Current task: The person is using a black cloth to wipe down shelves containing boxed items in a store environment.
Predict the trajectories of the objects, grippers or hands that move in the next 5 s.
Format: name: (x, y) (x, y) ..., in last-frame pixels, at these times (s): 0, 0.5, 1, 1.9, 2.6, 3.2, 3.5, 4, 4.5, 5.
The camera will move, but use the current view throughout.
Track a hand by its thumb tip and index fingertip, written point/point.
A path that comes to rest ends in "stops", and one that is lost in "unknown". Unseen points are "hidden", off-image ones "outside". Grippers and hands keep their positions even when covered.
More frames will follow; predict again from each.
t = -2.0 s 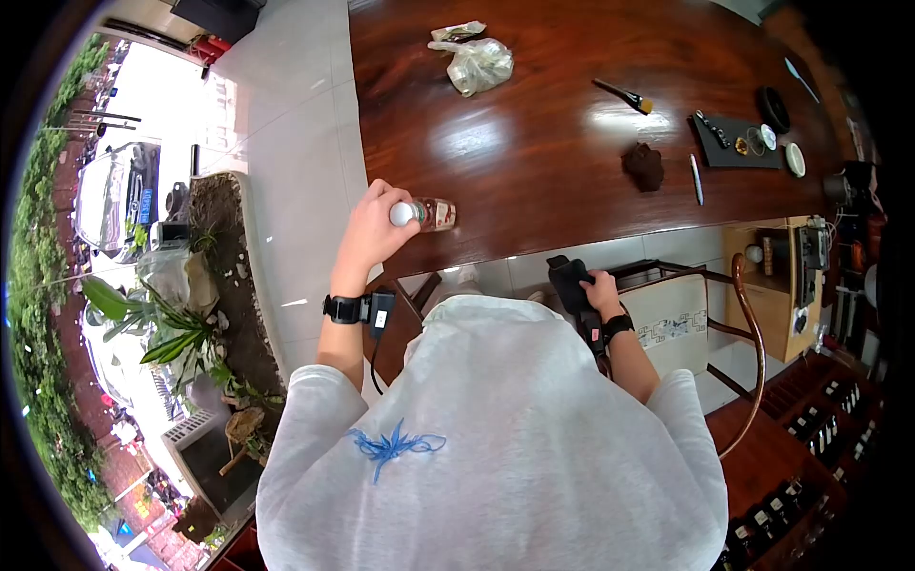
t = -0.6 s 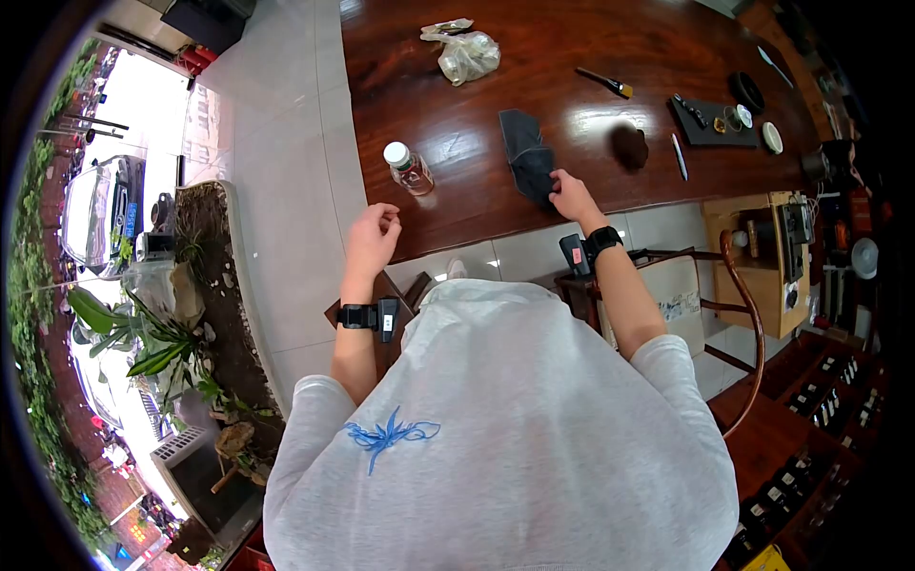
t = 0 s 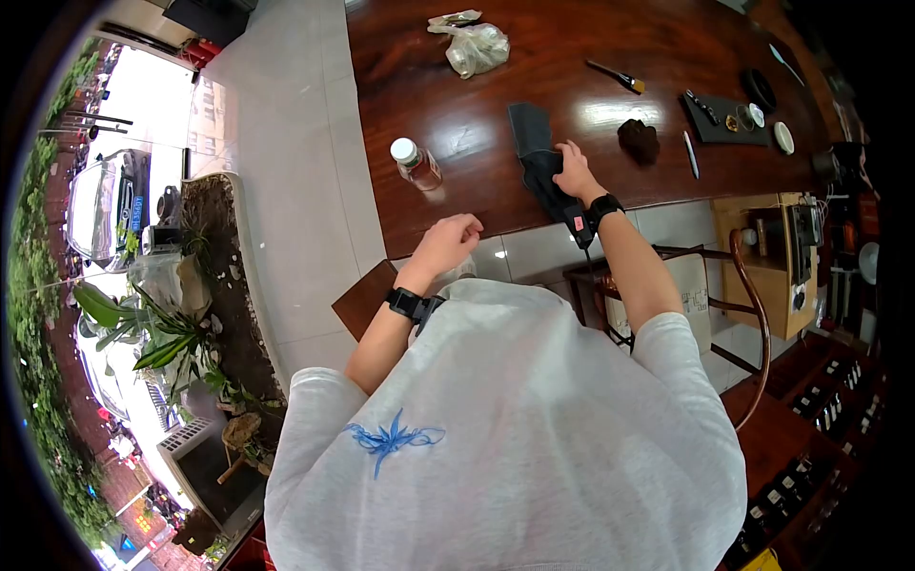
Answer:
black cloth: (536, 153) (542, 159) (567, 142) (611, 187) (577, 146) (544, 176) (537, 189) (543, 191) (529, 164) (539, 145)
left hand: (474, 236)/(476, 228) (535, 221)/(534, 224) (538, 191)/(548, 207) (500, 185)/(499, 191) (461, 38)/(431, 26) (470, 207)/(459, 202) (458, 248)/(448, 240) (456, 258)/(448, 252) (468, 198)/(462, 195) (490, 149)/(465, 129)
right hand: (556, 171)/(558, 145) (560, 176)/(564, 165) (610, 112)/(614, 106) (697, 165)/(703, 169) (707, 105)/(711, 99) (630, 217)/(637, 209) (621, 242)/(626, 236) (630, 237)/(631, 232) (626, 186)/(626, 181) (625, 139)/(622, 136)

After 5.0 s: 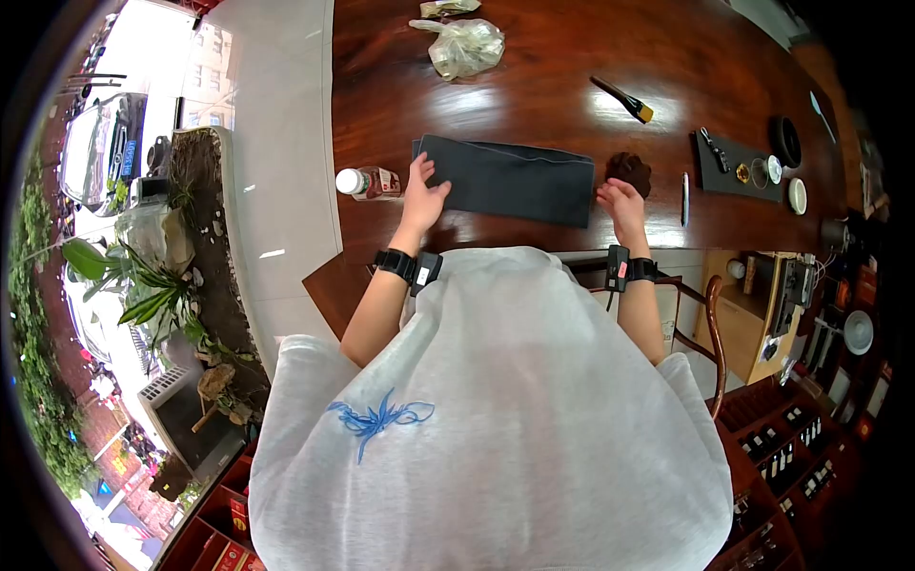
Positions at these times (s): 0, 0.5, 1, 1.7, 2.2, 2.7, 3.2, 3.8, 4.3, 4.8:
black cloth: (506, 181) (505, 181) (502, 189) (503, 206) (505, 207) (504, 207) (501, 204) (501, 204) (506, 199) (519, 165)
left hand: (449, 184)/(427, 155) (427, 200)/(411, 177) (421, 217)/(411, 215) (425, 194)/(419, 197) (415, 189)/(413, 188) (411, 186)/(409, 185) (420, 195)/(404, 185) (423, 237)/(417, 238) (428, 193)/(430, 196) (433, 186)/(430, 188)
right hand: (608, 185)/(607, 179) (583, 214)/(593, 206) (594, 222)/(598, 208) (587, 183)/(596, 177) (586, 183)/(597, 176) (586, 171)/(594, 168) (583, 173)/(595, 166) (588, 220)/(592, 215) (602, 188)/(597, 182) (616, 187)/(616, 181)

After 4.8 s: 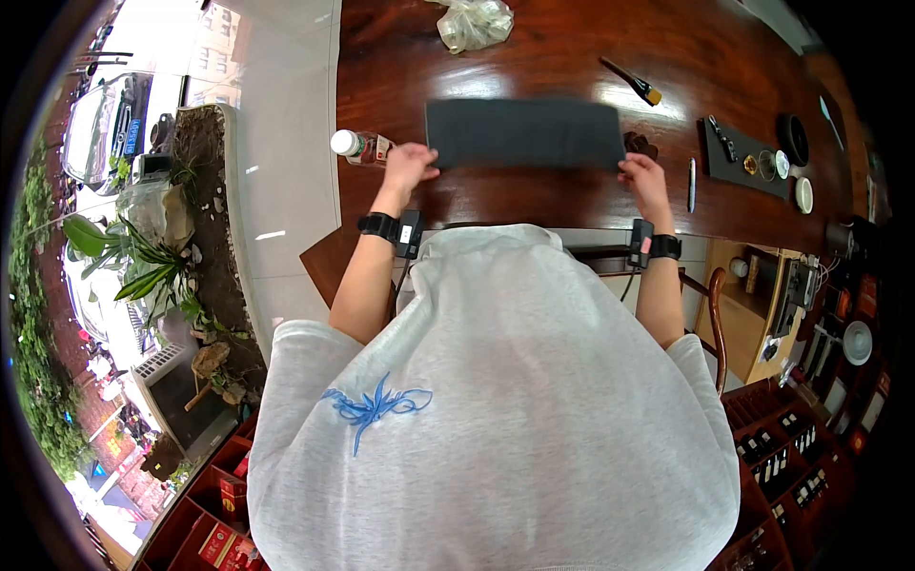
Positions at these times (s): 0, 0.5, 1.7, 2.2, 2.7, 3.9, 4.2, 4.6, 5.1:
black cloth: (523, 134) (502, 149) (480, 149) (480, 150) (476, 151) (459, 155) stops
left hand: (435, 152)/(432, 154) (433, 179)/(428, 170) (450, 164)/(439, 164) (441, 159)/(435, 161) (431, 146)/(426, 147) (433, 180)/(428, 180) stops
right hand: (622, 162)/(622, 157) (571, 134)/(573, 126) (528, 176)/(527, 166) (528, 179)/(528, 165) (526, 180)/(526, 168) (445, 128)/(442, 115) (447, 130)/(443, 117) (441, 118)/(435, 114) (444, 124)/(435, 116)

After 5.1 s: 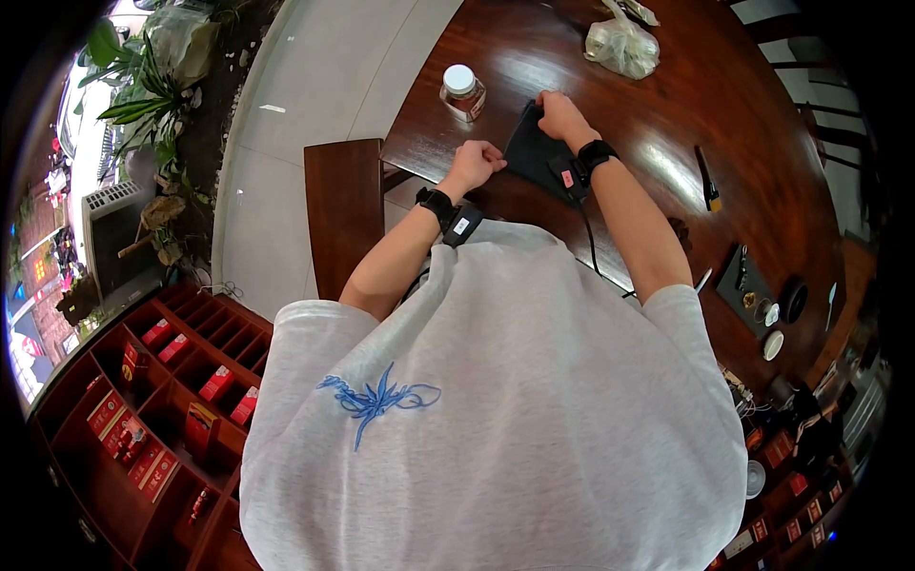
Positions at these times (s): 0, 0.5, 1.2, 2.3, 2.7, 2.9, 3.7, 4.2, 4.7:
black cloth: (540, 150) (541, 150) (536, 149) (558, 169) (544, 152) (534, 146) (526, 159) stops
left hand: (503, 165)/(496, 158) (503, 163)/(497, 157) (498, 160)/(489, 157) (510, 175)/(502, 163) (510, 176)/(498, 163) (500, 172)/(495, 162) (500, 184)/(492, 175) (501, 178)/(496, 170) (496, 177)/(485, 170)
right hand: (545, 116)/(540, 103) (548, 115)/(544, 104) (549, 110)/(555, 98) (584, 209)/(585, 211) (537, 181)/(546, 176) (509, 185)/(513, 170) (531, 131)/(534, 113) (546, 138)/(545, 123) (541, 126)/(552, 113)

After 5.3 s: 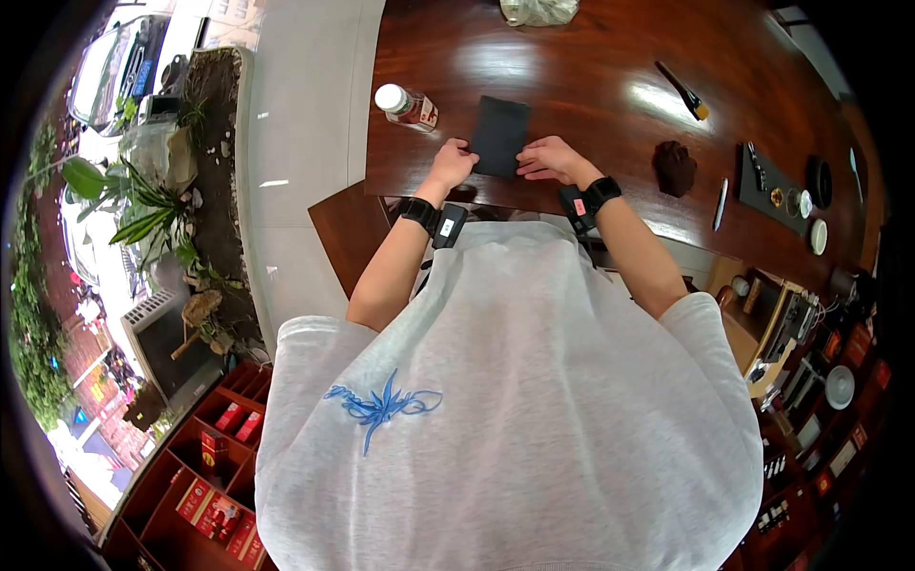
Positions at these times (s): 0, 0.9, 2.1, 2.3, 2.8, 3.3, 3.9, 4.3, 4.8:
black cloth: (499, 137) (503, 165) (508, 142) (510, 140) (539, 155) (549, 196) (541, 329) (490, 433) (505, 471)
left hand: (474, 156)/(465, 147) (473, 208)/(494, 180) (500, 143)/(480, 132) (507, 138)/(485, 130) (545, 150)/(521, 128) (548, 192)/(553, 167) (528, 331)/(562, 316) (485, 436)/(499, 433) (503, 473)/(513, 470)
right hand: (518, 157)/(520, 155) (536, 198)/(519, 176) (522, 137)/(535, 141) (523, 137)/(539, 133) (551, 157)/(565, 149) (557, 205)/(559, 204) (535, 348)/(554, 340) (478, 436)/(490, 438) (418, 453)/(421, 452)

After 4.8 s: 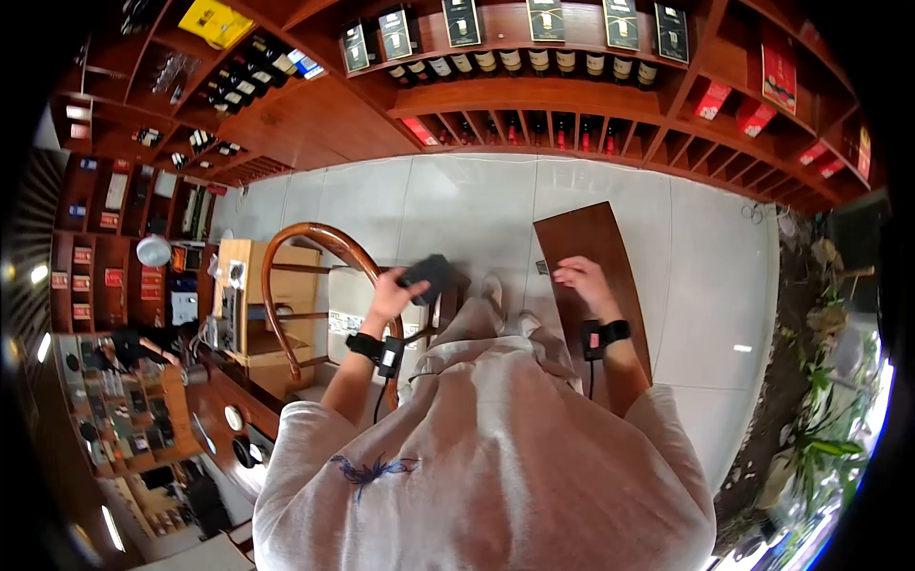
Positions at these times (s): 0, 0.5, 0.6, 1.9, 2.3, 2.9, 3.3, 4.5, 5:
black cloth: (426, 277) (424, 182) (431, 157) (448, 41) (465, 35) (487, 4) (485, 7) (484, 14) (491, 17)
left hand: (425, 285)/(417, 276) (422, 187)/(414, 184) (427, 161)/(421, 159) (436, 58)/(440, 51) (458, 50)/(453, 42) (467, 11)/outside (447, 28)/(441, 14) (406, 95)/(410, 95) (412, 92)/(417, 92)
right hand: (562, 271)/(560, 266) (553, 213)/(548, 209) (506, 170)/(506, 160) (451, 30)/(460, 27) (471, 27)/(478, 25) outside (489, 17)/(485, 1) (487, 17)/(486, 6) (496, 34)/(485, 22)

